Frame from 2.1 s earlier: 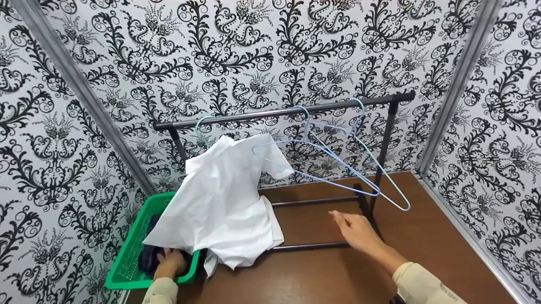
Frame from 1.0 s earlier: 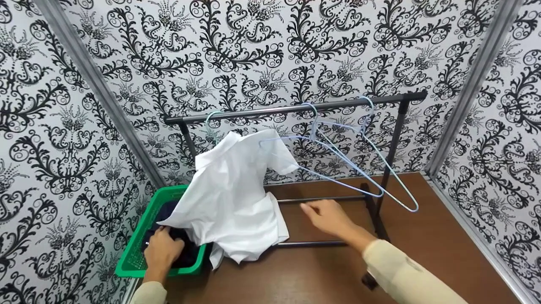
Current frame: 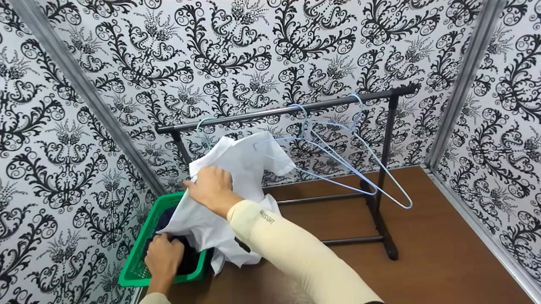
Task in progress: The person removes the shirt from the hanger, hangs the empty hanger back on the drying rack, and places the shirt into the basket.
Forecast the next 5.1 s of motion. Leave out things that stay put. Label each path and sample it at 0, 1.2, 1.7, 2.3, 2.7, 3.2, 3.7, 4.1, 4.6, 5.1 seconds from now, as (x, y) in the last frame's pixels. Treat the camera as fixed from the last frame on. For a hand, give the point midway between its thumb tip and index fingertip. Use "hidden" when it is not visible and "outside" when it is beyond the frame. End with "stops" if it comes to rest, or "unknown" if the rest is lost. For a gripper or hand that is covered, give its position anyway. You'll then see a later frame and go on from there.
white short-sleeved shirt: (227, 190) (235, 207) (251, 215) (262, 205) (273, 201) (280, 207) (281, 214) (285, 221) (286, 230) (288, 231)
mint green hanger: (210, 154) (218, 152) (228, 148) (243, 144) (268, 142) (280, 149) (281, 161) (281, 174) (279, 185) (277, 186)
left hand: (172, 244) (171, 245) (176, 241) (187, 237) (190, 239) (200, 230) (220, 212) (238, 188) (273, 182) (275, 184)
right hand: (193, 189) (221, 191) (249, 183) (268, 159) (296, 160) (311, 168) (313, 176) (316, 184) (312, 194) (307, 194)

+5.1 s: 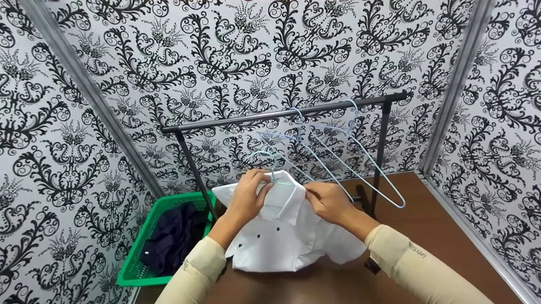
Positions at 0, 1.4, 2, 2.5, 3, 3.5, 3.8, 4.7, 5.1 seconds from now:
mint green hanger: (275, 187) (270, 190) (263, 193) (259, 191) (255, 188) (250, 187) (249, 187) stops
left hand: (273, 185) (268, 183) (259, 184) (252, 178) (241, 175) (232, 175) (233, 174) (236, 181) (235, 184)
right hand: (304, 194) (294, 189) (298, 195) (300, 194) (304, 195) (309, 194) (312, 187) (315, 180) (309, 180)

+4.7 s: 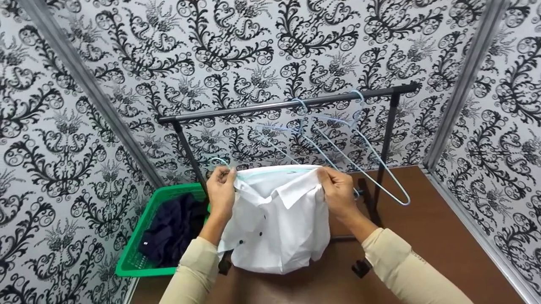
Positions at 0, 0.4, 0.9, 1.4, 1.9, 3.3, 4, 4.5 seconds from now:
white short-sleeved shirt: (277, 223) (278, 221) (277, 223) (276, 221) (274, 224) (272, 231) (273, 236) (273, 237)
mint green hanger: (249, 185) (248, 184) (251, 179) (252, 178) (256, 181) (260, 187) (265, 190) (272, 191)
left hand: (235, 174) (234, 177) (237, 179) (233, 177) (237, 171) (250, 175) (262, 179) (267, 186)
right hand: (317, 175) (310, 175) (296, 185) (302, 186) (311, 196) (281, 185) (279, 189) (285, 188)

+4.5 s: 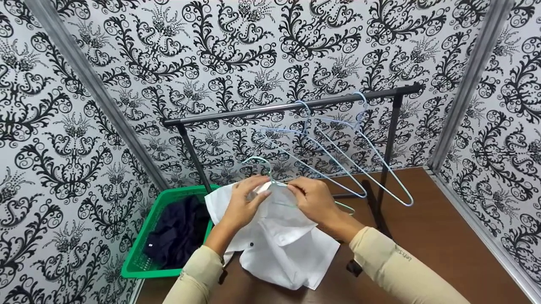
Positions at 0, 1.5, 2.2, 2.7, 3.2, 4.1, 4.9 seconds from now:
mint green hanger: (276, 193) (299, 198) (291, 186) (271, 152) stops
left hand: (271, 187) (246, 193) (230, 195) (236, 197) (240, 200) (241, 203) (267, 213)
right hand: (288, 190) (316, 191) (309, 181) (285, 149) (284, 147) (285, 164) (284, 166)

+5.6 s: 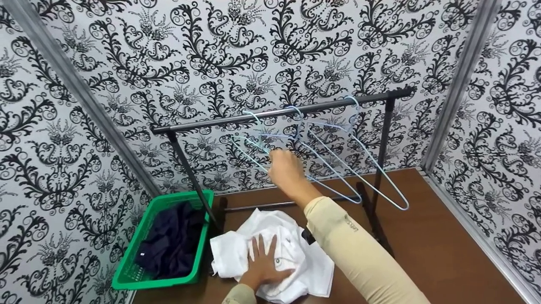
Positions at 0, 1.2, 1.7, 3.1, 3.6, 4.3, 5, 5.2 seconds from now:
white short-sleeved shirt: (274, 253) (270, 254) (272, 254) (273, 254) (273, 254) (271, 250) (244, 225) (231, 225)
mint green hanger: (265, 154) (257, 154) (260, 160) (264, 167) stops
left hand: (286, 255) (285, 256) (285, 255) (282, 252) (282, 251) (271, 250) (230, 229) (217, 228)
right hand: (278, 170) (269, 167) (267, 163) (287, 227) (305, 219) (311, 214) (319, 205) (320, 208)

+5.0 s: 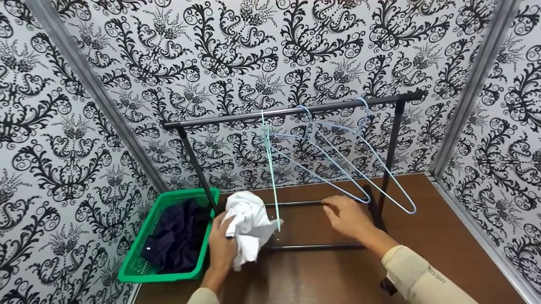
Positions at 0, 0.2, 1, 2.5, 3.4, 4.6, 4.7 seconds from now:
white short-sleeved shirt: (249, 224) (236, 224) (163, 218) (180, 231) stops
light blue hanger: (364, 158) (364, 158) (364, 158) (364, 158) (364, 158) (338, 167) (330, 167)
left hand: (235, 227) (222, 225) (144, 222) (199, 242) stops
right hand: (325, 207) (326, 210) (330, 211) (337, 212) (353, 213) (343, 195) (335, 196)

